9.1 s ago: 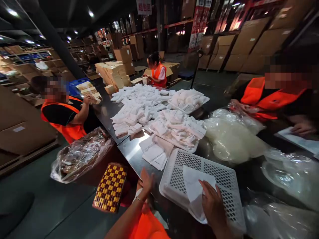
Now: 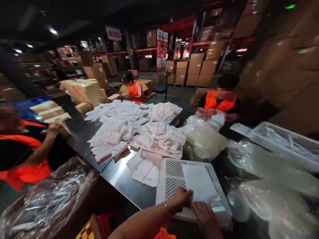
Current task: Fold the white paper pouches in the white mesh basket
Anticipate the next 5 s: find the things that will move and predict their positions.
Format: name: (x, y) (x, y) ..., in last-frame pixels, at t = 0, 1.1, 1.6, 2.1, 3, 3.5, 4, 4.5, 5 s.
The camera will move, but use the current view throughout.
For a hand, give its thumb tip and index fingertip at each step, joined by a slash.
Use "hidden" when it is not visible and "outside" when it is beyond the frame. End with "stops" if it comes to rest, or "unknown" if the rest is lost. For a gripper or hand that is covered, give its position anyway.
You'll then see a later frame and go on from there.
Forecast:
white Sbeauty paper pouch: (202, 188) (195, 186) (191, 188) (193, 188) (194, 194) (200, 194) (195, 185) (196, 186) (194, 188)
left hand: (194, 193)/(189, 197) (188, 201)/(182, 199) (181, 196)/(177, 190) (199, 188)/(203, 181) (183, 196)/(193, 198) (188, 173)/(187, 181) (184, 194)/(191, 190) (182, 181)/(183, 191) (179, 179)/(179, 184)
right hand: (197, 209)/(190, 205) (187, 203)/(183, 206) unknown

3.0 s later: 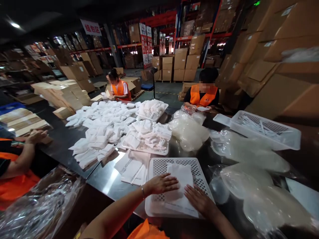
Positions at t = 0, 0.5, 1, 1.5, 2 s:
white Sbeauty paper pouch: (179, 185) (183, 186) (180, 177) stops
left hand: (169, 189)/(178, 189) (171, 168)/(171, 175) (170, 187)/(177, 183) (167, 175)/(169, 184) (166, 173)/(166, 178)

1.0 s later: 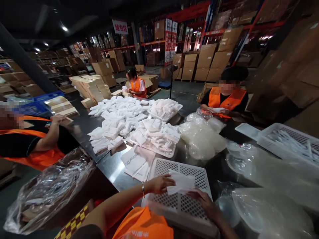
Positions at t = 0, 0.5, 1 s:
left hand: (169, 191)/(177, 189) (168, 179)/(169, 188) (167, 176)/(167, 181)
right hand: (192, 193)/(186, 193) (197, 193)/(193, 197) (194, 190)/(192, 197)

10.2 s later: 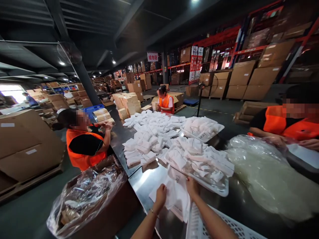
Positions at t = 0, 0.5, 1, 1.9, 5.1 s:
white Sbeauty paper pouch: (172, 193) outside outside outside outside
left hand: (167, 187)/(167, 190) outside outside outside unknown
right hand: (186, 180)/(186, 181) outside outside outside outside

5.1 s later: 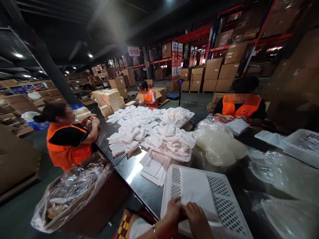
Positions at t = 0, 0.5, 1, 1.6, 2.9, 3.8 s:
white Sbeauty paper pouch: (196, 193) (193, 195) (194, 198) (194, 195) (193, 180) (194, 196)

